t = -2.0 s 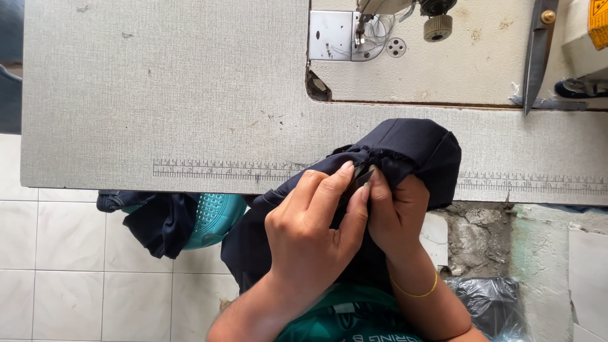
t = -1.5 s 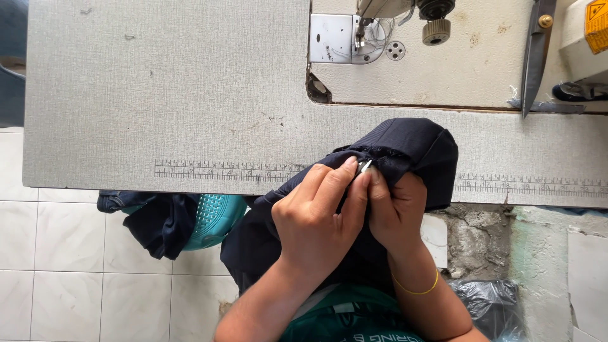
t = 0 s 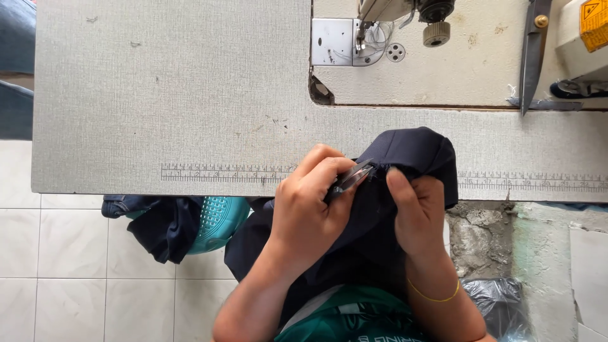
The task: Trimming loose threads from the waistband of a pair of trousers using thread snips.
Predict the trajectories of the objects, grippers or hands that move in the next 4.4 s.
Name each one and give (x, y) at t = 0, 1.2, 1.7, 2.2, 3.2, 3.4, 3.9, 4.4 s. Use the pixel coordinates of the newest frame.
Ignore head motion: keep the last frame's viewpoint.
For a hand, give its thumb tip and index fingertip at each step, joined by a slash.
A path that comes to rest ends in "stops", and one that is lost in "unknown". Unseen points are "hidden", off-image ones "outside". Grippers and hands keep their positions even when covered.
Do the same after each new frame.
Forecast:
navy trousers: (366, 214) (366, 225) (380, 234) (383, 238) (372, 237) (376, 238) (356, 215) (354, 239)
black thread snips: (347, 181) (348, 171) (368, 197) (372, 190) (359, 183) (379, 174) (321, 96) (296, 102)
left hand: (360, 173)/(357, 176) (353, 169)/(348, 158) (365, 208)/(356, 189) (375, 193)/(363, 183) (372, 171)/(356, 175) (376, 169)/(373, 160) (333, 112)/(320, 75) (392, 176)/(383, 173)
right hand: (396, 178)/(393, 214) (383, 189)/(381, 183) (383, 189)/(381, 180) (378, 195)/(377, 187) (383, 191)/(383, 186) (411, 191)/(401, 185) (413, 203)/(400, 213) (386, 199)/(381, 207)

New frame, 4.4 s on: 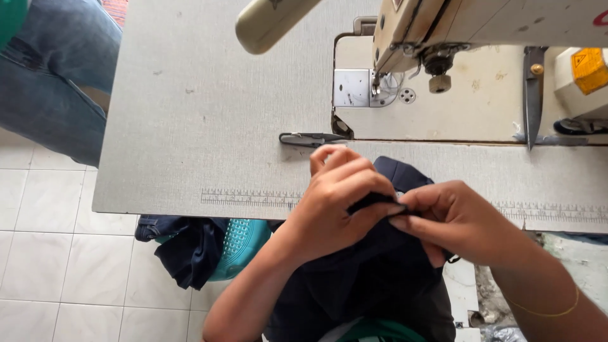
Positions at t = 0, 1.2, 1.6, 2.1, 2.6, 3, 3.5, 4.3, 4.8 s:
navy trousers: (366, 261) (395, 245) (384, 252) (376, 246) (384, 245) (375, 242) (369, 234) (378, 235) (378, 231)
left hand: (398, 202)/(390, 200) (395, 193)/(397, 202) (391, 191)/(393, 191) (389, 195)/(385, 188) (398, 202)/(390, 195) (367, 182)/(365, 179) (355, 187)/(351, 190) (351, 206)/(344, 208) (317, 193)/(317, 191)
right hand: (395, 226)/(391, 233) (414, 221)/(382, 211) (412, 220)/(384, 205) (422, 215)/(393, 201) (418, 217)/(387, 204) (421, 211)/(392, 192) (425, 203)/(394, 183) (440, 178)/(414, 157) (459, 156)/(436, 135)

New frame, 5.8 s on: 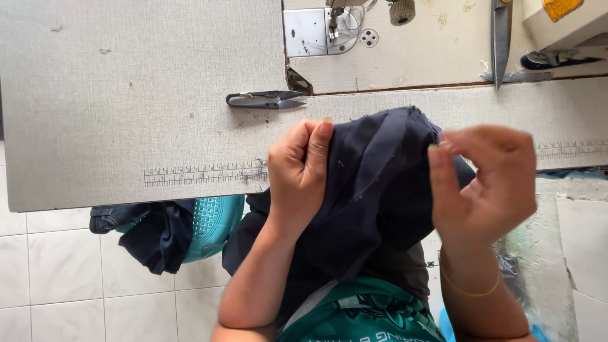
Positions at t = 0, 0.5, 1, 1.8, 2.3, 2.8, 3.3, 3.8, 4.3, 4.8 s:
navy trousers: (353, 199) (338, 204) (336, 203) (356, 202) (363, 207) (356, 203) (356, 199) (350, 204) (353, 205) (362, 198)
left hand: (325, 125)/(324, 156) (327, 120)/(326, 149) (327, 116)/(324, 147) (336, 112)/(335, 138) (345, 114)/(349, 136) (332, 108)/(340, 132) (328, 107)/(337, 134) (340, 112)/(339, 138) (346, 118)/(342, 146) (339, 126)/(341, 141)
right hand: (440, 139)/(444, 145) (368, 194)/(366, 186) (349, 185)/(351, 179) (471, 173)/(471, 170) (459, 164)/(447, 186) (404, 158)/(392, 161) (431, 140)/(417, 160) (409, 133)/(407, 145) (410, 145)/(418, 127) (569, 111)/(559, 116)

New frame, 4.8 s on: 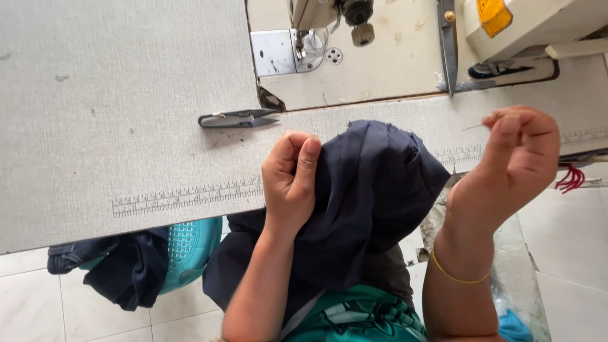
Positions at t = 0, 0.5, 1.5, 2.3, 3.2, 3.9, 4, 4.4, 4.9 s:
navy trousers: (342, 209) (346, 210) (360, 219) (359, 221) (335, 211) (332, 215) (337, 217) (333, 216) (338, 220)
left hand: (314, 142)/(317, 156) (322, 146)/(324, 158) (357, 175)/(358, 173) (365, 182)/(356, 169) (260, 199)/(265, 228) (305, 190)/(315, 188) (333, 191)/(327, 176) (298, 178)/(302, 188) (337, 177)/(329, 168)
right hand: (513, 117)/(505, 122) (499, 107)/(493, 118) (387, 187)/(396, 183) (396, 160)/(395, 174) (410, 127)/(406, 146) (399, 122)/(391, 137) (398, 122)/(389, 134) (391, 120)/(387, 135) (385, 110)/(381, 128)

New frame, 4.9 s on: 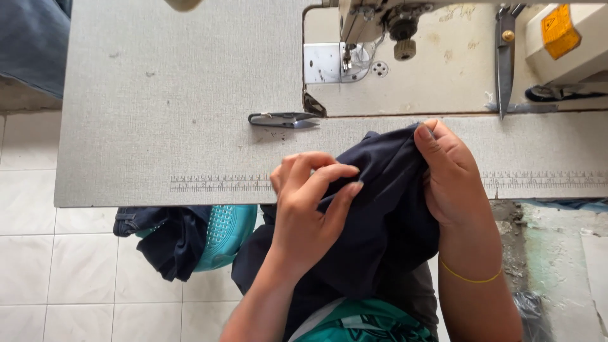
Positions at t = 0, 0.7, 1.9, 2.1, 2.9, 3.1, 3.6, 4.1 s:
navy trousers: (359, 223) (357, 218) (418, 238) (438, 249) (394, 232) (387, 232) (387, 224) (386, 221)
left hand: (360, 182)/(354, 172) (331, 205)/(324, 210) (426, 277)/(412, 278) (451, 287)/(428, 290) (363, 243)/(365, 236) (388, 273)/(392, 259) (366, 250)/(352, 199) (354, 213)/(361, 213)
right hand: (420, 125)/(415, 142) (414, 110)/(410, 126) (451, 322)/(439, 331) (466, 337)/outside (410, 262)/(402, 263) (396, 267)/(391, 260) (398, 257)/(392, 249) (404, 245)/(399, 240)

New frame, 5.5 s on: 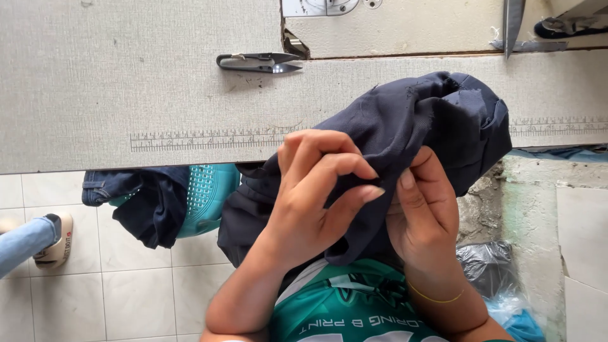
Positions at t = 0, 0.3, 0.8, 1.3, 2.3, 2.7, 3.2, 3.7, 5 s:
navy trousers: (380, 161) (374, 166) (374, 160) (362, 173) (353, 175) (329, 187) (356, 174) (378, 181) (379, 180)
black thread snips: (259, 63) (259, 63) (259, 63) (259, 63) (259, 63) (259, 63) (279, 87) (356, 120) (402, 92)
left hand: (377, 187)/(369, 173) (342, 172)/(350, 165) (357, 173)/(351, 148) (355, 194)/(352, 192) (347, 200)/(352, 213) (292, 83)/(280, 34) (287, 87)/(294, 77) (366, 122)/(366, 111) (398, 97)/(400, 95)
right hand: (407, 174)/(394, 168) (409, 166)/(397, 158) (365, 193)/(365, 189) (415, 175)/(416, 175) (396, 172)/(395, 174) (362, 198)/(360, 151) (409, 67)/(415, 62) (398, 114)/(397, 107) (415, 67)/(425, 76)

